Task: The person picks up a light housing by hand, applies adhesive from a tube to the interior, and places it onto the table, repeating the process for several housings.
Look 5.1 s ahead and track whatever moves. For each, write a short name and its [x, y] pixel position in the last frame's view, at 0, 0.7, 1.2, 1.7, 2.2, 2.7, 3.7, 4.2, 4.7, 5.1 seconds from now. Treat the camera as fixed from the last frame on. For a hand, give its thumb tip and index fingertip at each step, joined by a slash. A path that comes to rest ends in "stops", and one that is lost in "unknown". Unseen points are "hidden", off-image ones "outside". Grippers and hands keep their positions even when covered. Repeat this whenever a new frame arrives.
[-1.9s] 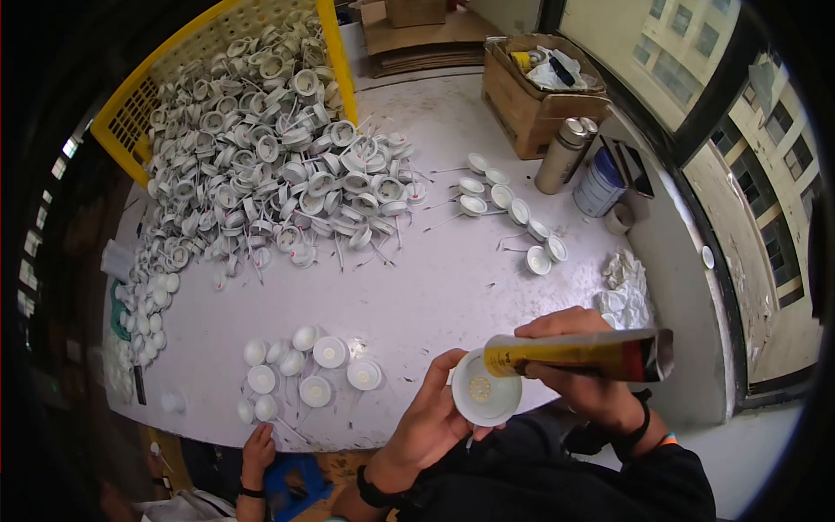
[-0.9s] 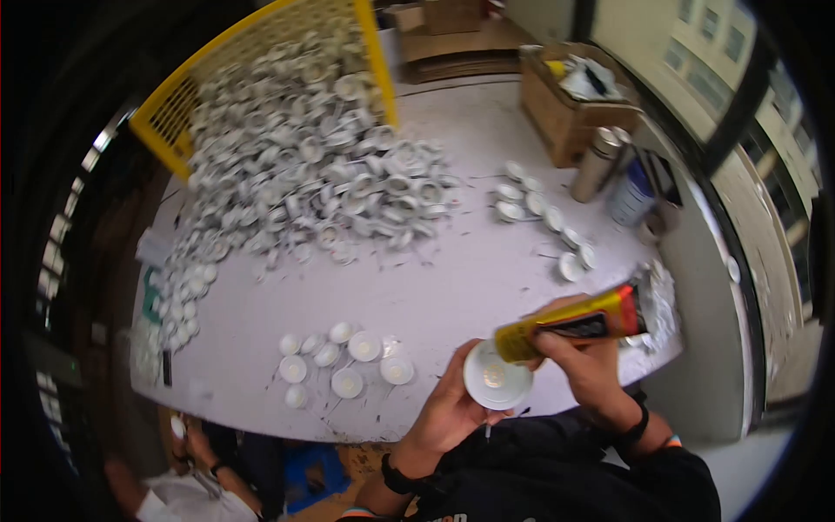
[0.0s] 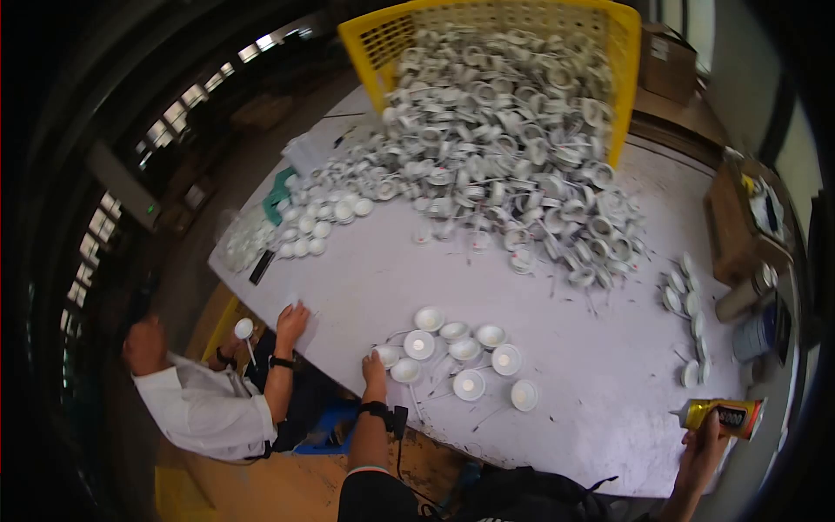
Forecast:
yellow adhesive tube: [720, 418] [762, 432] [760, 408] [756, 417] [731, 422] [715, 421] [709, 404] [706, 415] [717, 417] [715, 415]
white round light housing: [671, 300] [671, 300] [664, 300] [668, 345] [607, 404] [589, 399] [565, 411] [571, 415] [588, 413] [594, 416]
left hand: [372, 359]/[370, 363] [656, 306]/[652, 308] [659, 297]/[645, 295] [662, 339]/[659, 349] [607, 390]/[597, 390] [586, 412]/[585, 401] [570, 421]/[568, 400] [571, 412]/[569, 409] [585, 406]/[581, 397] [596, 404]/[588, 396]
right hand: [717, 412]/[716, 404] [760, 428]/[759, 424] [759, 402]/[755, 403] [755, 412]/[752, 407] [729, 421]/[722, 412] [711, 422]/[707, 410] [702, 403]/[700, 389] [702, 415]/[699, 406] [713, 417]/[708, 408] [711, 415]/[705, 407]

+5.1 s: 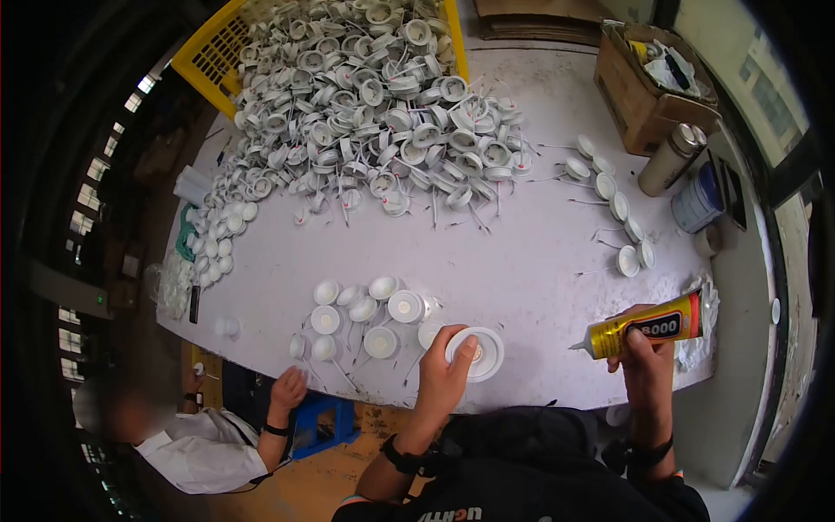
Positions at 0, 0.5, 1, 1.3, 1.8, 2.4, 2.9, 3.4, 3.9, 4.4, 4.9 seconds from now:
yellow adhesive tube: [643, 328] [648, 331] [646, 331] [642, 323] [648, 340] [655, 343] [635, 356] [622, 369] [632, 389] [616, 351] [600, 323]
white round light housing: [475, 354] [484, 346] [484, 353] [473, 348] [468, 352] [517, 360] [534, 374] [538, 377] [524, 371] [528, 373] [333, 353]
left hand: [473, 340]/[468, 330] [481, 337]/[477, 326] [485, 343]/[477, 332] [476, 338]/[469, 327] [475, 343]/[474, 333] [479, 344]/[519, 340] [496, 353]/[534, 340] [501, 358]/[540, 346] [492, 355]/[522, 338] [490, 359]/[526, 342] [314, 357]/[337, 342]
right hand: [634, 330]/[627, 317] [637, 335]/[629, 321] [635, 334]/[632, 316] [635, 325]/[632, 309] [638, 344]/[632, 326] [642, 352]/[637, 326] [592, 368]/[611, 330] [579, 379]/[598, 342] [593, 400]/[603, 363] [570, 372]/[580, 339] [586, 327]/[586, 310]

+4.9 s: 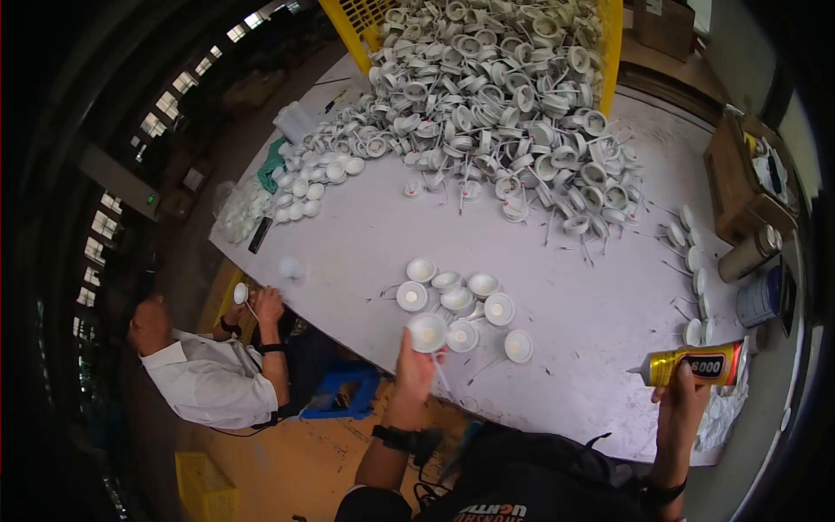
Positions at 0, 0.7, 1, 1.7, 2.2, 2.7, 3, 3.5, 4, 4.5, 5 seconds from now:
yellow adhesive tube: [693, 367] [704, 385] [737, 408] hidden [774, 422] [766, 401] [755, 393] [753, 395] [749, 401] [744, 408] [746, 417]
white round light housing: [425, 333] [379, 307] [379, 307] [379, 307] [379, 307] [379, 307] [379, 307] [379, 307] hidden hidden hidden
white round light housing: [693, 334] [693, 334] [693, 334] [693, 334] [681, 336] [675, 370] [673, 390] [683, 390] [680, 403] [679, 403] [671, 393]
left hand: [404, 330]/[432, 323] [427, 295]/[430, 286] unknown
right hand: [685, 366]/[684, 354] [702, 381]/[700, 370] [738, 403]/[736, 392] unknown

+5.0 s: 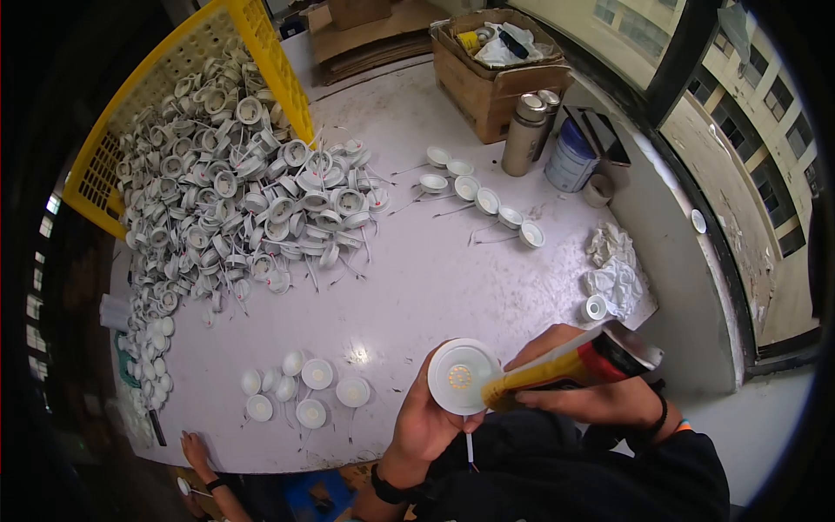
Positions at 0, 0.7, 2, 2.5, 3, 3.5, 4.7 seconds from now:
yellow adhesive tube: [571, 365] [542, 322] [637, 257] [635, 232] [641, 244] [592, 305] [544, 367]
white round light housing: [465, 376] [362, 395] [267, 429] [267, 429] [267, 429] hidden hidden
white round light housing: [487, 201] [487, 201] [487, 201] [488, 202] [460, 228] [440, 358] [459, 398]
left hand: [422, 370]/[461, 350] [321, 398]/[353, 371] [437, 238]/[437, 239] [482, 201]/[470, 199] [461, 226]/[460, 234] [395, 346]/[432, 344] [409, 391]/[454, 363]
right hand: [526, 403]/[519, 367] [522, 330]/[520, 302] [625, 258]/[617, 255] [628, 231]/[621, 232] [632, 244]/[624, 242] [577, 315]/[566, 301] [494, 387]/[503, 347]

